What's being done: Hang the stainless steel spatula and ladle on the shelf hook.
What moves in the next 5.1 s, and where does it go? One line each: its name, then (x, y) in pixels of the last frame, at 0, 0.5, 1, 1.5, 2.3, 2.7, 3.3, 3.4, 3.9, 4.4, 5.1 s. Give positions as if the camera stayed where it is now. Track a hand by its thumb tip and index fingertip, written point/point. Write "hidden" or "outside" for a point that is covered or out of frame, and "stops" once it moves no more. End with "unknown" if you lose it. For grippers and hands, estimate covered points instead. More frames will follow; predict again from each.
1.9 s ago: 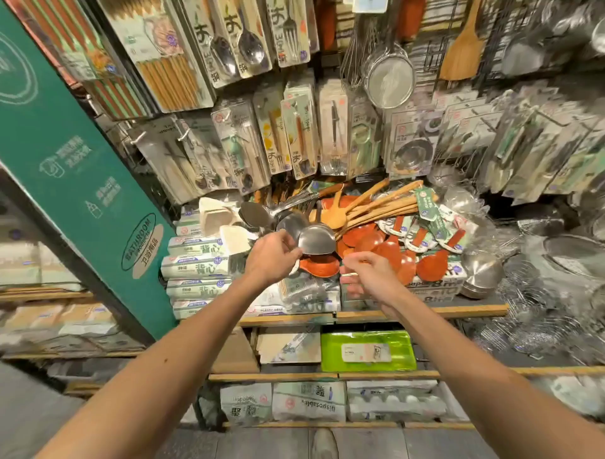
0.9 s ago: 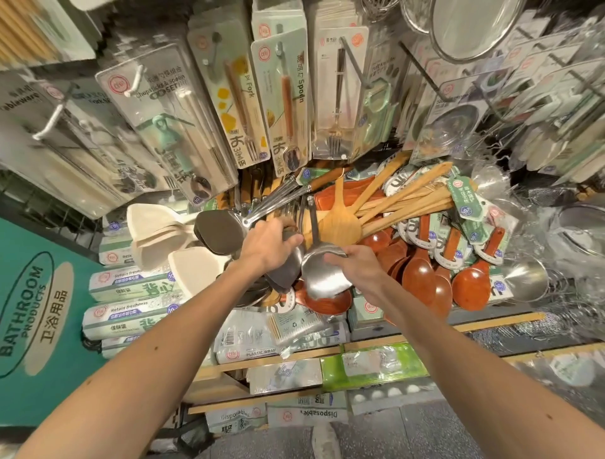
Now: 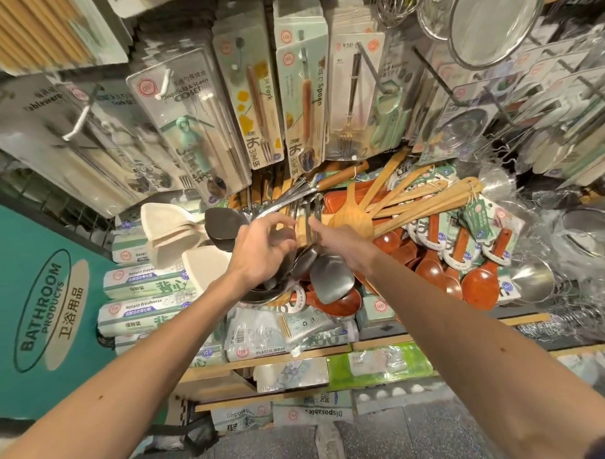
steel spatula with wooden handle: (302, 241) (294, 249) (320, 239) (347, 286) outside hidden hidden hidden hidden hidden hidden
steel spatula with wooden handle: hidden hidden hidden (358, 279) (530, 430) outside outside outside outside outside outside
steel spatula with wooden handle: (323, 248) (324, 247) (352, 247) (385, 314) outside hidden outside outside outside outside outside
left hand: (293, 241)/(295, 224) (285, 244)/(284, 230) (301, 226)/(305, 231) (366, 224)/(374, 238) outside unknown
right hand: (306, 218)/(316, 237) (313, 249)/(313, 245) (336, 246)/(347, 245) (368, 308)/(372, 305) outside unknown

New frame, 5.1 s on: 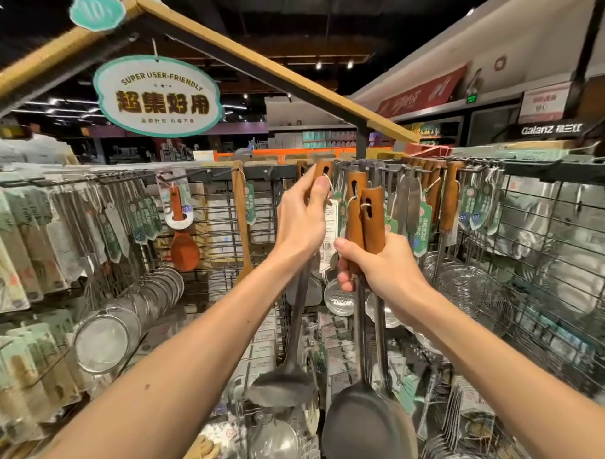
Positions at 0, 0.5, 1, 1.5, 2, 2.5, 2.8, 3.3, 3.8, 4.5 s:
steel spatula with wooden handle: (301, 293) (313, 267) (310, 263) (307, 259) (307, 259) hidden hidden hidden hidden hidden
steel spatula with wooden handle: (359, 322) (370, 309) (377, 337) (347, 421) (290, 425) (309, 334) (324, 298) (306, 274) (318, 311) (318, 311)
steel spatula with wooden handle: (380, 326) (386, 320) (394, 342) (383, 389) (410, 387) (411, 347) (395, 335) (391, 331) (366, 346) (318, 319)
left hand: (323, 174)/(318, 164) (313, 181)/(316, 181) (312, 195)/(302, 193) (342, 267)/(343, 262) (301, 254)/(311, 273) (319, 189)/(322, 203) (321, 174)/(325, 189) (310, 183)/(317, 194) (355, 223)/(348, 201) (330, 198)/(325, 177)
right hand: (337, 240)/(342, 251) (347, 239)/(349, 250) (358, 256)/(354, 265) (331, 309)/(329, 311) (351, 275)/(370, 300) (379, 215)/(389, 257) (368, 217)/(375, 256) (371, 213)/(374, 236) (349, 242)/(346, 258) (317, 262)/(329, 233)

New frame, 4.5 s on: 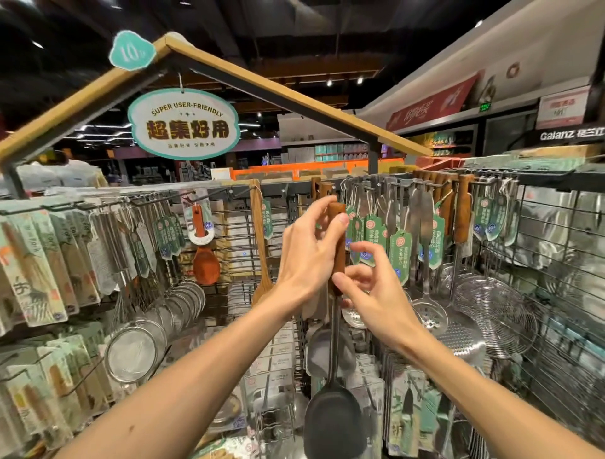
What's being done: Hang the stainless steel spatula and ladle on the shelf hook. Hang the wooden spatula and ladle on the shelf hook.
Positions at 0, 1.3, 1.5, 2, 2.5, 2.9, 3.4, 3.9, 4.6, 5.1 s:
steel spatula with wooden handle: (335, 331) (340, 309) (338, 288) (326, 274) (326, 323) stops
left hand: (343, 214)/(338, 194) (340, 197)/(325, 173) (335, 200)/(326, 178) (327, 214)/(322, 193) (286, 401)/(275, 411) outside outside outside outside outside
right hand: (332, 275)/(344, 247) (335, 234)/(340, 207) (333, 232)/(339, 204) (327, 243)/(331, 225) (304, 425)/(313, 429) outside outside outside outside (164, 454)/outside

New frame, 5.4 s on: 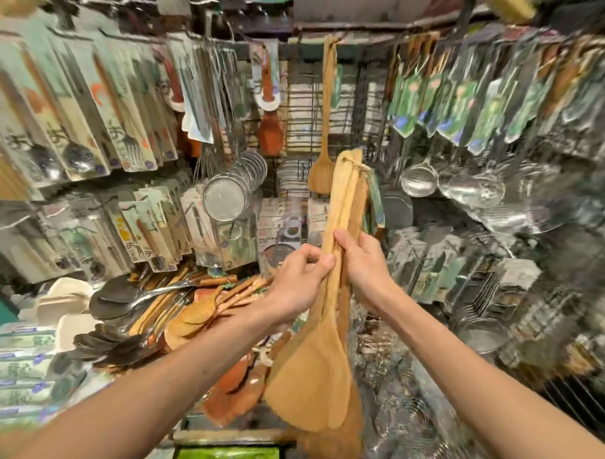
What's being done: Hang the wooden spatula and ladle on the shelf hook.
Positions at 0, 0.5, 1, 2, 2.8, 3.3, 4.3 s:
light wooden spatula: (326, 289) (385, 273) (410, 249) (323, 209) (340, 132) (359, 132) (367, 100)
light wooden spatula: (334, 289) (428, 258) (424, 202) (416, 180) (403, 166) (406, 167) (422, 195)
dark wooden spatula: (347, 303) (442, 267) (435, 216) (421, 190) (408, 173) (412, 176) (433, 194)
left hand: (333, 251)/(330, 264) (370, 228)/(373, 235) (391, 199)/(393, 215) (328, 81)/(329, 98) (364, 5)/(357, 7) (356, 15)/(355, 8) (342, 89)/(344, 78)
right hand: (332, 226)/(324, 239) (414, 188)/(408, 201) (396, 147)/(397, 156) (402, 100)/(392, 130) (398, 93)/(385, 113) (399, 95)/(389, 116) (420, 137)/(406, 159)

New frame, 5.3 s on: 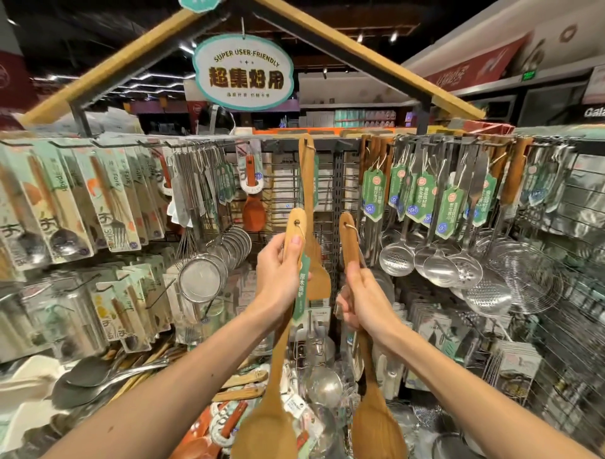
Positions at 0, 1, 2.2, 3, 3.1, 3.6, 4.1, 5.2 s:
light wooden spatula: (281, 341) (294, 232) (295, 209) (295, 209) (295, 209) hidden hidden hidden
dark wooden spatula: (364, 341) (353, 281) (357, 280) (314, 254) (313, 250) (307, 229) (303, 225) (304, 235)
left hand: (296, 234)/(306, 241) (303, 146)/(310, 158) (310, 197)/(312, 197) (306, 159)/(305, 158) (305, 154)/(306, 153) (304, 154)/(303, 154) (296, 165)/(298, 170) (174, 453)/(166, 452)
right hand: (348, 261)/(341, 279) (344, 202)/(336, 220) (346, 210)/(339, 225) (309, 177)/(312, 194) (308, 172)/(312, 189) (303, 171)/(307, 185) (305, 191)/(305, 195) (217, 458)/outside

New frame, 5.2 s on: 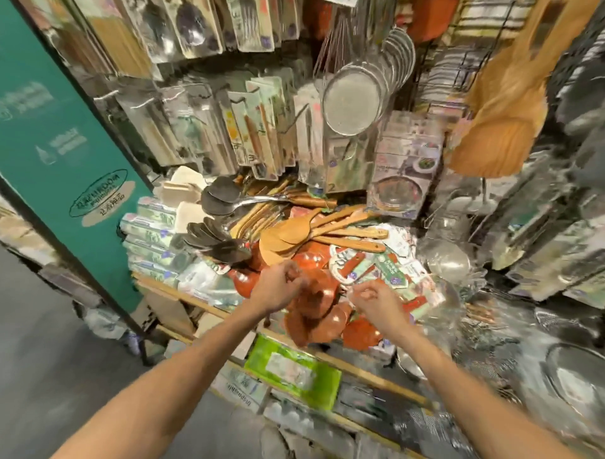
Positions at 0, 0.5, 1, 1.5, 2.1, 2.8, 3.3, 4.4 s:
flat wooden spatula: (307, 235) (307, 235) (307, 238) (307, 251) (330, 287) (401, 357) (509, 361) outside
pair of flat wooden spatulas: (301, 225) (302, 224) (305, 231) (306, 236) (322, 265) (385, 334) (489, 338) (531, 52)
left hand: (307, 279)/(298, 275) (296, 222)/(282, 220) (303, 225)/(297, 220) (302, 231)/(295, 233) (316, 234)/(312, 250) (397, 247)/(397, 258) (542, 225)/(524, 242) outside
right hand: (345, 296)/(350, 298) (309, 234)/(312, 237) (304, 222)/(304, 228) (298, 231)/(296, 237) (313, 265)/(312, 274) (392, 337)/(395, 337) (547, 189)/(535, 215) outside

